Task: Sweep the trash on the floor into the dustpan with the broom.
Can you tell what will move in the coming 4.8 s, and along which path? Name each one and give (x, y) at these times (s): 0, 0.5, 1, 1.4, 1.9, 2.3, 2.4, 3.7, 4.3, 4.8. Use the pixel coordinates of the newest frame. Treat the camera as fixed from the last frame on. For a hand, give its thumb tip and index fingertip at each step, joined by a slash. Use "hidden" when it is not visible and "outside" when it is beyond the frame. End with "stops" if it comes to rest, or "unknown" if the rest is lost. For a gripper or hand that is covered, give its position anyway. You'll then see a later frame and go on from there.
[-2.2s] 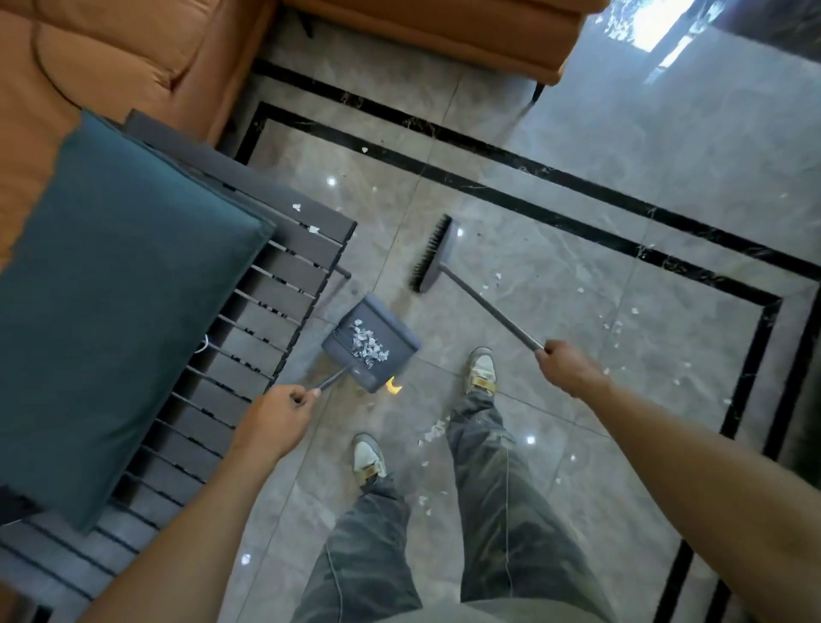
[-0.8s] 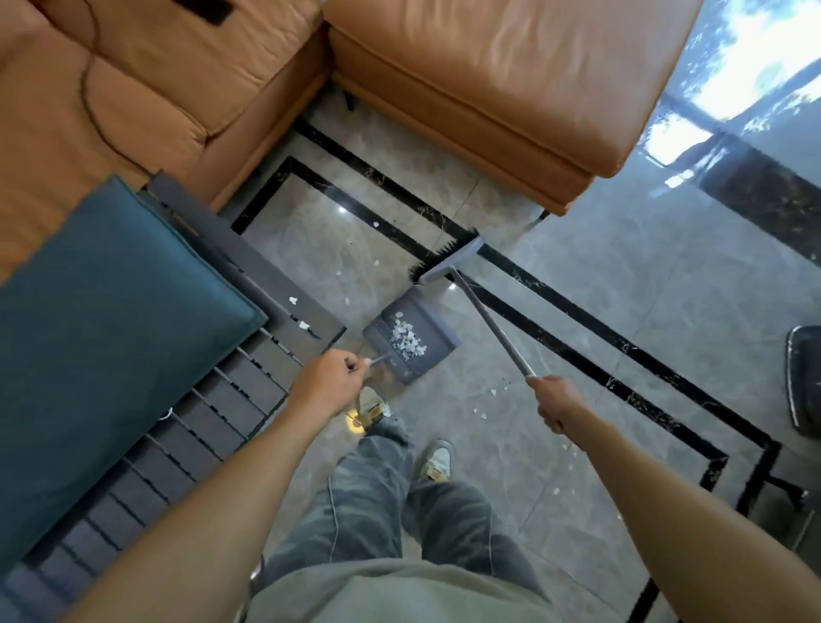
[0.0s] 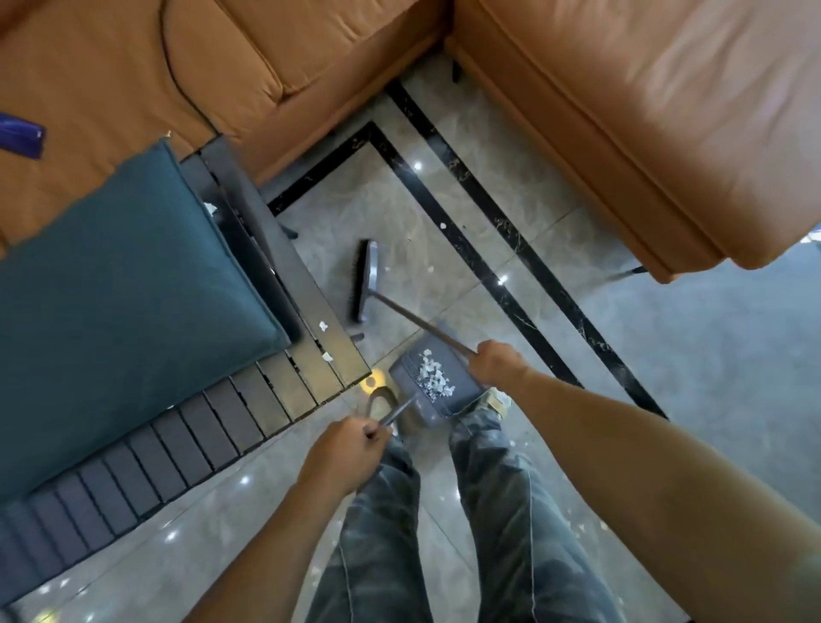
grey broom with black bristles: (369, 289) (451, 239) (550, 263) (602, 364) (617, 432) (566, 261) (547, 228) (666, 277) (728, 392) (686, 478)
grey long-handled dustpan: (436, 378) (467, 350) (480, 308) (498, 311) (502, 315) (451, 267) (445, 254) (652, 211) (697, 283) (746, 382)
pile of white paper scraps: (434, 376) (463, 352) (475, 310) (493, 314) (495, 316) (445, 269) (438, 258) (647, 209) (695, 279) (743, 378)
left hand: (388, 424)/(383, 451) (408, 402)/(401, 430) (424, 349)/(406, 379) (430, 330)/(405, 349) (429, 327)/(404, 352) (378, 302)/(350, 330) (376, 292)/(349, 317) (588, 193)/(558, 199) (653, 234)/(617, 228) (726, 326)/(684, 307)
right hand: (471, 355)/(478, 365) (563, 300)/(561, 306) (626, 370)/(621, 381) (624, 498)/(622, 527) (628, 581)/(610, 610) (587, 416)/(580, 436) (575, 378)/(568, 396) (676, 418)/(665, 437) (640, 505)/(609, 521) (596, 569)/(574, 575)

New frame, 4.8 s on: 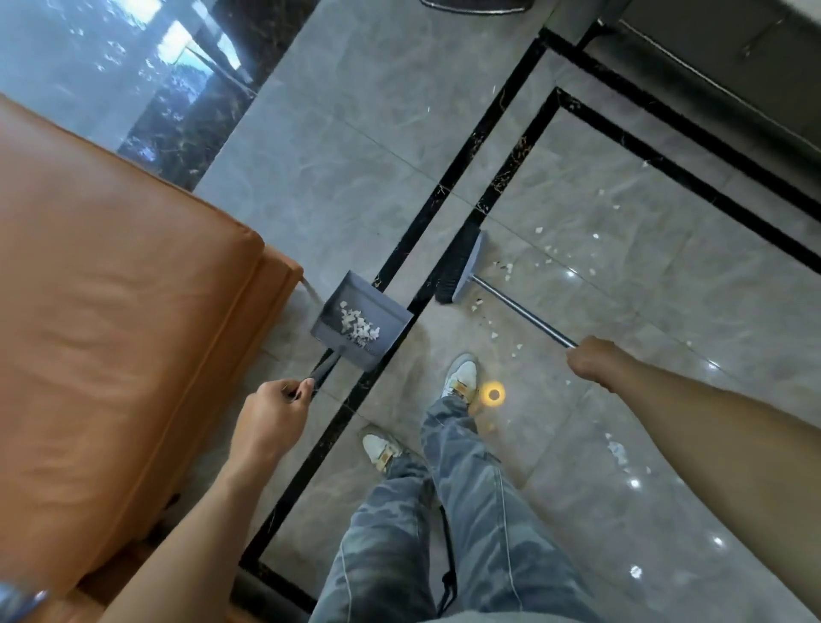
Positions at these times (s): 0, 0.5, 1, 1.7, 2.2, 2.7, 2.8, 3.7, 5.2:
grey broom with black bristles: (468, 272) (586, 286) (631, 199) (687, 212) (754, 52) (720, 104) (717, 135) (802, 262) (593, 335)
grey long-handled dustpan: (361, 321) (509, 222) (605, 112) (643, 70) (650, 75) (653, 75) (656, 80) (713, 168) (579, 242)
pile of white paper scraps: (358, 325) (504, 224) (597, 112) (639, 70) (646, 72) (648, 72) (651, 76) (711, 165) (577, 237)
left hand: (315, 375)/(311, 405) (436, 255)/(421, 289) (515, 123)/(486, 156) (578, 75)/(557, 95) (623, 44)/(594, 57) (638, 46)/(611, 54) (639, 55)/(613, 64) (683, 118)/(665, 102) (536, 182)/(514, 179)
right hand: (574, 353)/(588, 359) (683, 399)/(689, 415) (702, 335)/(696, 357) (714, 350)/(698, 369) (726, 193)/(725, 198) (687, 218)/(685, 223) (684, 246)/(681, 254) (732, 363)/(713, 363) (563, 462)/(559, 459)

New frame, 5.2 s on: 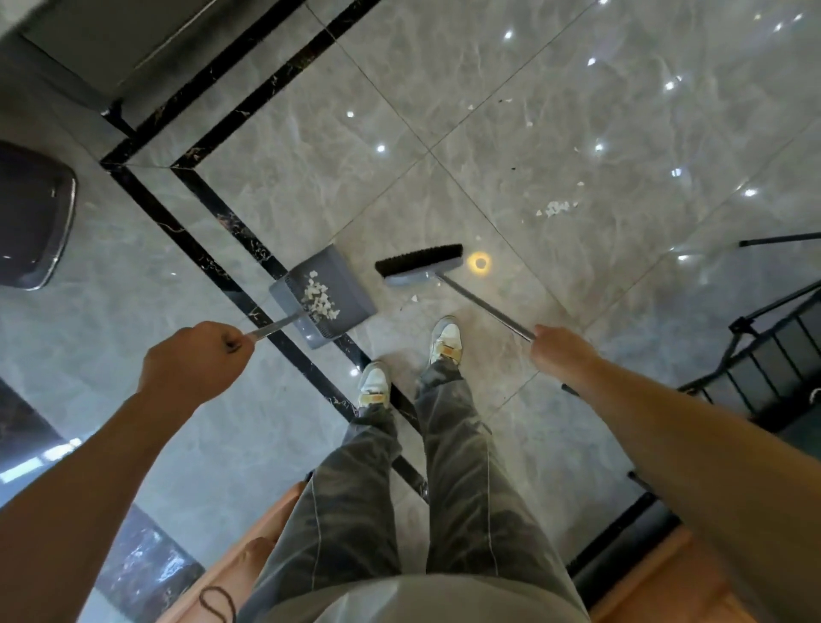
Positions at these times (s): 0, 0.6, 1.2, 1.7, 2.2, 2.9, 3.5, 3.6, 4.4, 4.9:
grey broom with black bristles: (428, 268) (489, 244) (408, 307) (413, 297) (355, 301) (559, 245) (728, 280) (741, 299) (683, 223) (661, 40)
grey long-handled dustpan: (323, 297) (341, 317) (344, 319) (343, 323) (342, 326) (410, 282) (586, 160) (605, 157) (649, 68) outside
pile of white paper scraps: (318, 298) (336, 316) (340, 318) (337, 323) (337, 327) (404, 282) (580, 160) (599, 156) (642, 66) outside
left hand: (248, 337)/(238, 366) (281, 331)/(261, 350) (311, 321)/(289, 344) (312, 322)/(294, 341) (312, 324)/(291, 341) (361, 279)/(325, 303) (526, 141)/(498, 153) (547, 134)/(517, 148) (589, 16)/(562, 12) outside
right hand: (541, 346)/(538, 342) (562, 351)/(556, 362) (444, 432)/(436, 450) (435, 440)/(423, 455) (388, 432)/(384, 448) (547, 380)/(544, 395) (663, 365)/(647, 368) (678, 377)/(657, 380) (630, 272)/(625, 260) (605, 91)/(604, 74)

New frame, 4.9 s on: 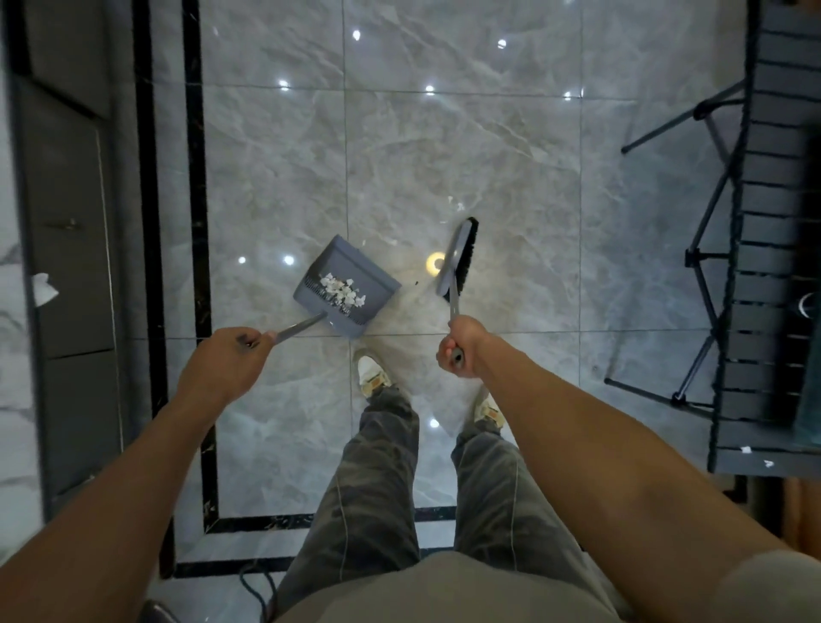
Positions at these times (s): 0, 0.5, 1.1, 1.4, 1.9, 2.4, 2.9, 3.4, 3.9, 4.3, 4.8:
grey broom with black bristles: (455, 266) (439, 260) (377, 267) (375, 231) (247, 260) (181, 336) (292, 268) (381, 170) (488, 101) (540, 72) (599, 51)
grey long-handled dustpan: (345, 288) (287, 280) (270, 299) (265, 308) (221, 350) (206, 416) (217, 361) (276, 236) (376, 103) (457, 57) (459, 84)
pile of white paper scraps: (341, 293) (282, 286) (266, 305) (260, 315) (217, 357) (205, 423) (215, 368) (274, 242) (372, 108) (451, 62) (455, 86)
left hand: (272, 330)/(256, 368) (219, 327)/(210, 363) (195, 349)/(180, 391) (194, 358)/(183, 399) (149, 422)/(138, 466) (147, 498)/(141, 544) (158, 438)/(161, 477) (210, 293)/(214, 328) (314, 148)/(306, 177) (389, 78)/(379, 103) (409, 94)/(395, 116)
right hand: (454, 331)/(445, 336) (441, 345)/(425, 345) (371, 310)/(359, 315) (385, 299)/(375, 301) (341, 337)/(345, 362) (283, 351)/(287, 361) (403, 282)/(411, 294) (486, 196)/(499, 202) (589, 156)/(606, 152) (640, 173)/(653, 175) (654, 152)/(650, 167)

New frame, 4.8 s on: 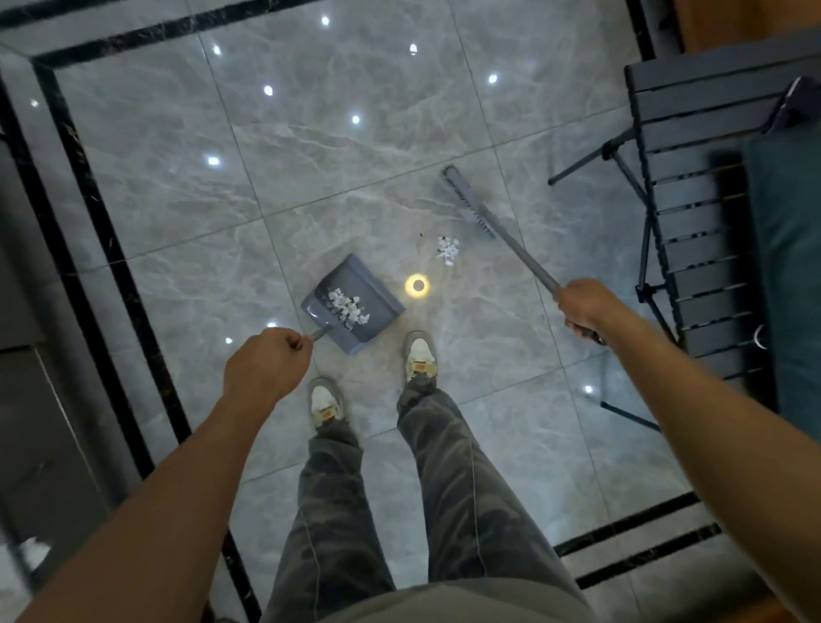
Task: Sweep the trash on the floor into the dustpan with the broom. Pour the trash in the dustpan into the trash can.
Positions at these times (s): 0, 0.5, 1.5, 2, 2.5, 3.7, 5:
grey broom with black bristles: (478, 211) (402, 277) (346, 288) (380, 259) (377, 223) outside outside
grey long-handled dustpan: (351, 304) (330, 323) (345, 316) (356, 313) (355, 294) outside outside
pile of white paper scraps: (348, 308) (322, 327) (339, 317) (357, 320) (358, 304) outside outside
left hand: (305, 336)/(298, 367) (310, 321)/(300, 342) (319, 313)/(310, 341) (322, 323)/(310, 355) (310, 330)/(305, 368) outside outside
right hand: (560, 297)/(561, 312) (439, 370)/(440, 381) (400, 383)/(400, 389) (440, 367)/(439, 376) (488, 354)/(488, 369) outside outside

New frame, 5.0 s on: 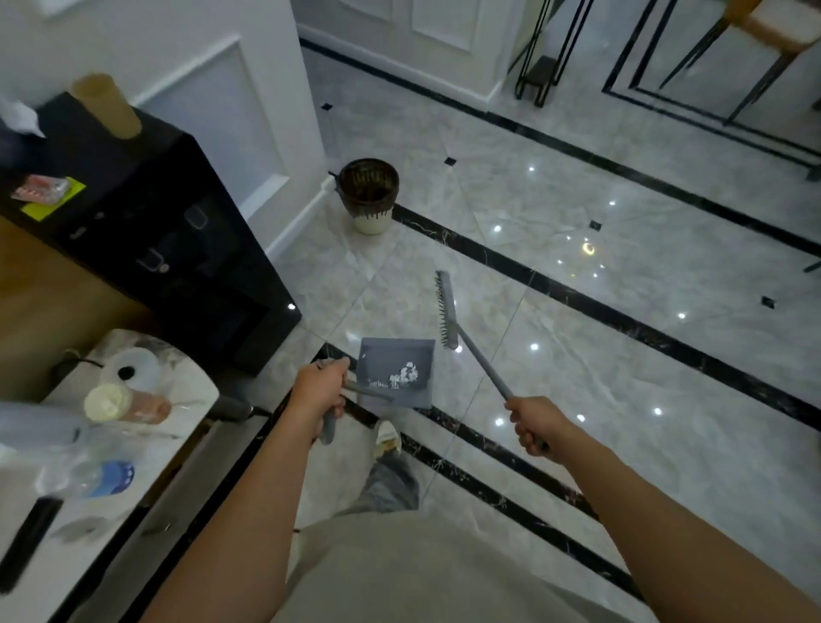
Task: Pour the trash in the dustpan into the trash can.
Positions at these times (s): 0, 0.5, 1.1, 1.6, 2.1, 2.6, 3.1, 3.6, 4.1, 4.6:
grey broom with black bristles: (450, 319) (429, 194) (438, 95) (428, 53) (422, 50) (423, 62) (424, 66) (428, 69) (433, 74) (441, 79)
grey long-handled dustpan: (394, 372) (369, 197) (390, 56) (384, 40) (374, 60) (385, 72) (384, 79) (377, 82) (377, 70) (380, 72)
pile of white paper scraps: (402, 376) (371, 201) (391, 61) (384, 46) (371, 66) (388, 87) (384, 100) (377, 105) (377, 94) hidden
left hand: (345, 365)/(343, 379) (338, 189)/(337, 211) (360, 66)/(360, 75) (383, 58)/(378, 69) (384, 111)/(382, 115) (392, 128)/(389, 134) (387, 142)/(388, 147) (391, 154)/(391, 158) stops
right hand: (509, 408)/(514, 420) (474, 259)/(475, 269) (485, 144)/(490, 144) (480, 104)/(481, 109) (473, 104)/(474, 108) (470, 113)/(472, 118) (471, 117)/(472, 122) (476, 120)/(476, 124) (480, 125)/(480, 129) (486, 129)/(486, 134)

